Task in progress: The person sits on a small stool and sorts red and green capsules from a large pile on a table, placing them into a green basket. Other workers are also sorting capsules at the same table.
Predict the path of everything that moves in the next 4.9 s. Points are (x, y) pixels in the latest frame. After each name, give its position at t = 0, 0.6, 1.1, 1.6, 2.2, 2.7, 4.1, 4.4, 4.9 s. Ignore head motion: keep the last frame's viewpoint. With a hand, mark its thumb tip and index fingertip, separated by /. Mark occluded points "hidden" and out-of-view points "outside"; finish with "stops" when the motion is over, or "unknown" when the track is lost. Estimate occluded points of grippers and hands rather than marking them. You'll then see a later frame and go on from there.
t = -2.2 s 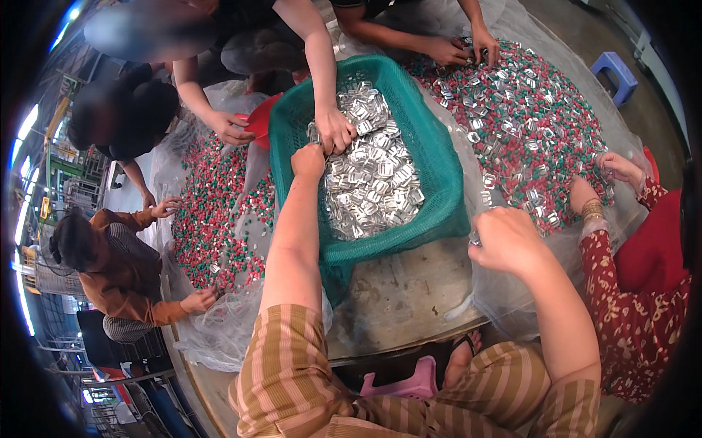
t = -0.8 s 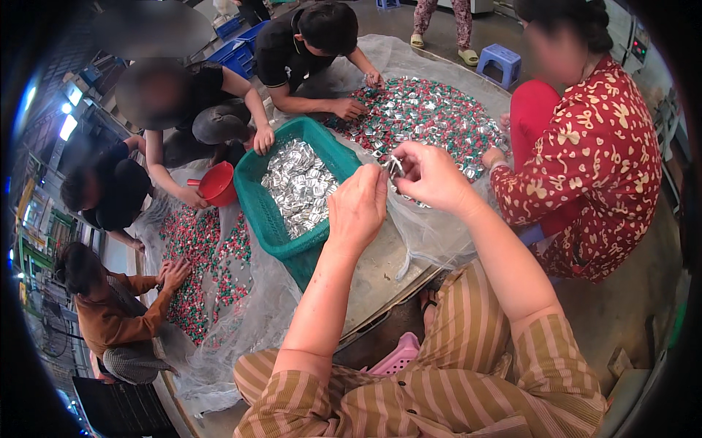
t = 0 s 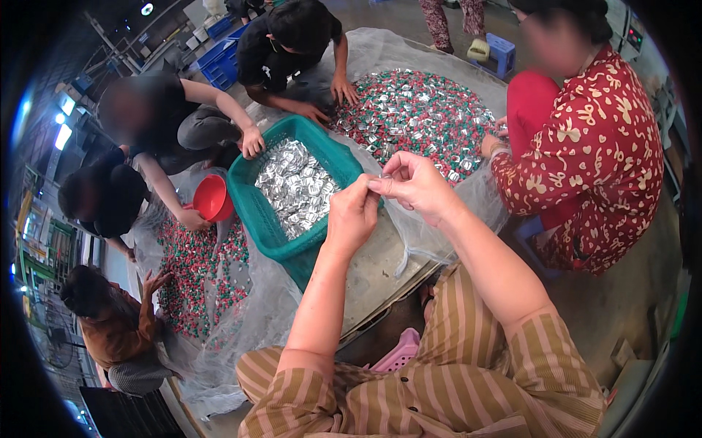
handful of silver buckles: hidden hidden hidden hidden (439, 204) (443, 191) stops
left hand: (377, 190)/(377, 186) (363, 188)/(365, 178) (376, 190)/(377, 197) (396, 221)/(392, 218) (410, 212)/(409, 198) (399, 198)/(393, 192) (406, 199)/(409, 188) (409, 189)/(409, 182) (410, 194)/(411, 190)
right hand: (372, 184)/(385, 178) (374, 182)/(372, 179) (395, 162)/(388, 164) (440, 204)/(438, 208) (440, 214)/(442, 204) (438, 199)/(444, 196) (456, 180)/(448, 181) (431, 187)/(436, 184) (440, 194)/(435, 188)

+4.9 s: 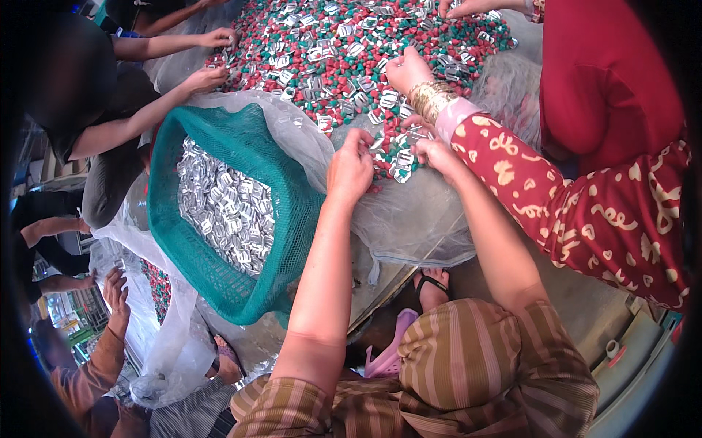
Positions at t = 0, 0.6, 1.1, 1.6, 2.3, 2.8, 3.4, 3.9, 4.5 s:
handful of silver buckles: (421, 136) (411, 155) (400, 168) (348, 186) (237, 230) hidden hidden hidden hidden
silver metal buckle: (367, 142) (356, 156) hidden hidden hidden hidden hidden hidden hidden
silver metal buckle: hidden hidden hidden hidden hidden hidden (402, 166) (352, 156) (287, 182)
handful of silver buckles: hidden hidden hidden hidden hidden hidden hidden (443, 125) (407, 148)
left hand: (365, 153)/(364, 144) (378, 161)/(353, 160) (383, 148)/(368, 133) (358, 141)/(354, 145) (212, 248)/(226, 214) (194, 261)/(199, 249) (394, 169)/(393, 156) (366, 157)/(361, 150) (302, 173)/(283, 177)
right hand: (412, 145)/(402, 135) (402, 161)/(410, 151) (404, 175)/(402, 157) (401, 155)/(405, 138) (236, 242)/(221, 221) (255, 264)/(230, 216) (426, 137)/(427, 120) (429, 137)/(429, 127) (406, 156)/(411, 143)

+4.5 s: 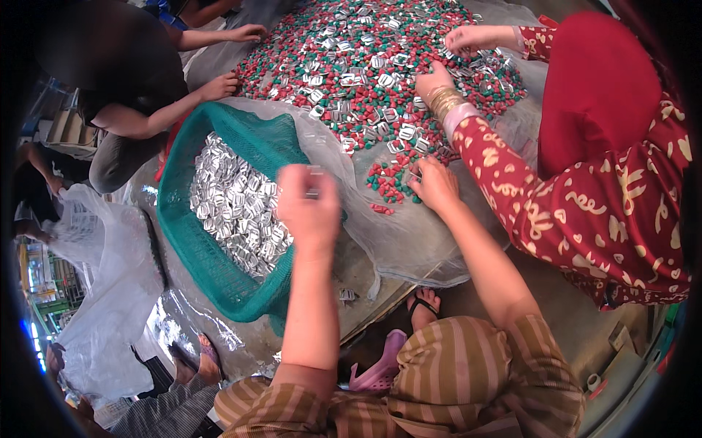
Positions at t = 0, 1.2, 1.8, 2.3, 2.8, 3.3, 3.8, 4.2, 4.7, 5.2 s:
handful of silver buckles: hidden (352, 150) (358, 146) (368, 125) (223, 175) hidden hidden hidden hidden hidden
handful of silver buckles: (415, 175) (420, 133) (408, 120) (387, 134) (387, 155) (397, 141) (398, 140) (410, 145) (356, 158) (284, 180)
silver metal buckle: hidden hidden hidden hidden hidden hidden (350, 171) (381, 159) (340, 159) hidden
left hand: (328, 179)/(312, 179) (344, 136)/(348, 138) (367, 147)/(355, 140) (372, 132)/(358, 123) (238, 165)/(215, 166) (374, 165)/(371, 157) (361, 168)/(353, 161) (389, 167)/(377, 159) (363, 156)/(359, 147) (368, 190)/(361, 173)
right hand: (413, 182)/(419, 171) (419, 129)/(420, 125) (401, 119)/(413, 120) (387, 138)/(394, 126) (387, 157)/(386, 144) (404, 143)/(402, 133) (406, 146)/(393, 128) (409, 135)/(408, 131) (404, 149)/(402, 147) (277, 191)/(279, 178)

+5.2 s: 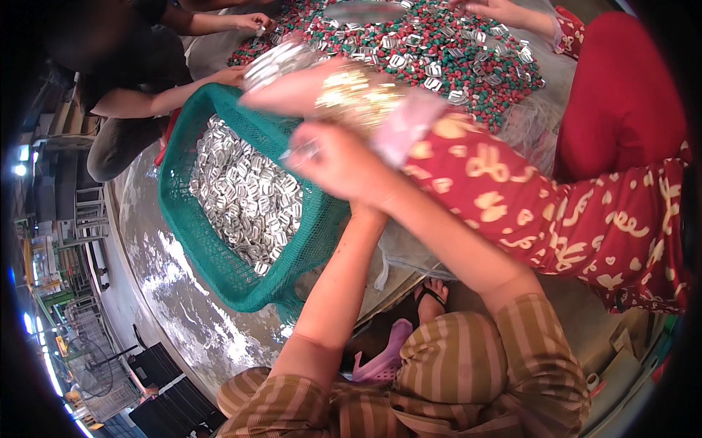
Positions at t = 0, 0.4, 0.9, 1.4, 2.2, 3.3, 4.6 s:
pink plastic stool: (383, 359) (383, 359) (383, 359) (383, 359) (403, 342) (414, 331) (407, 333)
left hand: (387, 172)/(380, 153) (393, 171)/(394, 173) (358, 181)/(350, 171) (358, 305)/(348, 295) (401, 353)/(399, 336) (427, 329)/(423, 300) (402, 186)/(391, 169)
right hand: (290, 166)/(293, 152) (420, 142)/(417, 124) (417, 118)/(421, 111) (267, 186)/(272, 146) (378, 310)/(373, 267) (356, 222)/(371, 160) (477, 242)/(463, 203)

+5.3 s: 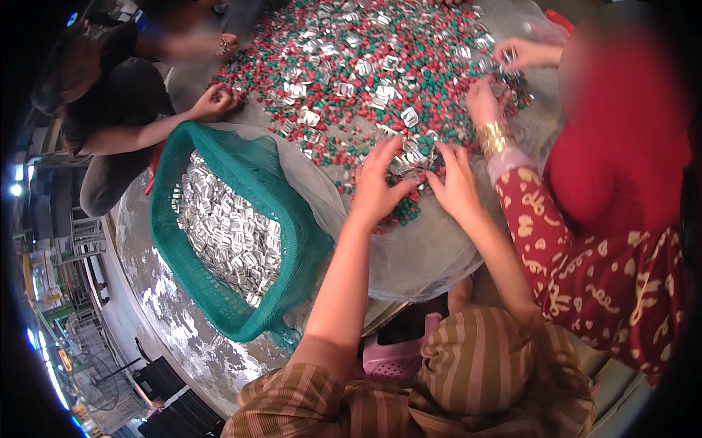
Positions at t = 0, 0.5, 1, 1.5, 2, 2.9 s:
silver metal buckle: hidden hidden hidden (410, 142) (410, 150) (433, 144)
silver metal buckle: hidden hidden (359, 153) (354, 145) (368, 169) (383, 134)
left hand: (404, 172)/(393, 140) (393, 188)/(384, 176) (362, 146)/(360, 142) (370, 147)/(363, 139) (380, 173)/(370, 170) (388, 143)/(373, 132)
right hand: (434, 172)/(440, 145) (411, 120)/(426, 105) (406, 171)/(417, 161) (422, 138)/(426, 140) (409, 111)/(408, 106) (420, 131)/(423, 128)

